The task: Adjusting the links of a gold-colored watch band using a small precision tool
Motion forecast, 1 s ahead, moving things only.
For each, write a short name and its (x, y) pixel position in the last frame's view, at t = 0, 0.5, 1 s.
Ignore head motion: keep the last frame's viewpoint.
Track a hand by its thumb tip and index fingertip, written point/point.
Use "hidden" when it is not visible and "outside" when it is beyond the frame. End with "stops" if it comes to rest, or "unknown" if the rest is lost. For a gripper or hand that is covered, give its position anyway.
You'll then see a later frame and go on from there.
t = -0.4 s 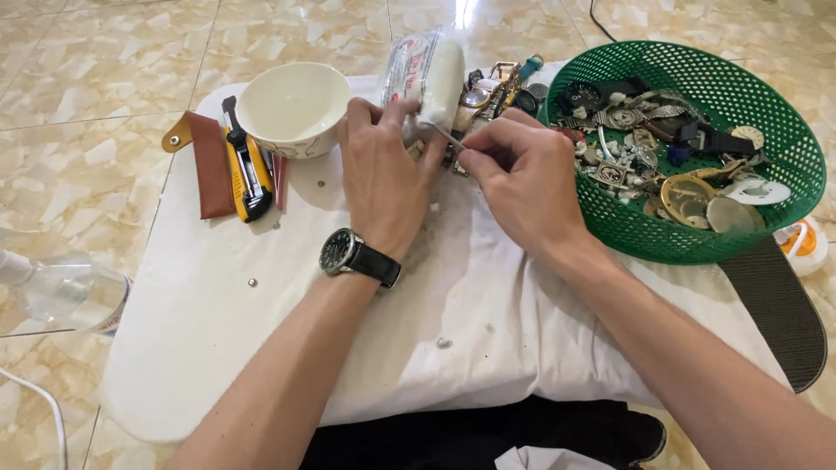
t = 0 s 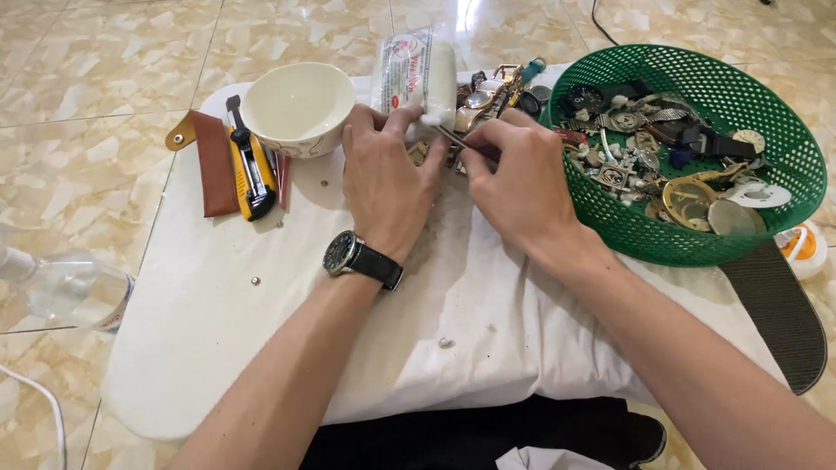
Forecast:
metal tweezers: (453, 137) (470, 147) (482, 164)
left hand: (443, 137)/(415, 112) (457, 146)/(451, 87) (442, 149)/(442, 147)
right hand: (468, 152)/(462, 146) (473, 159)/(470, 161) (499, 175)/(489, 164)

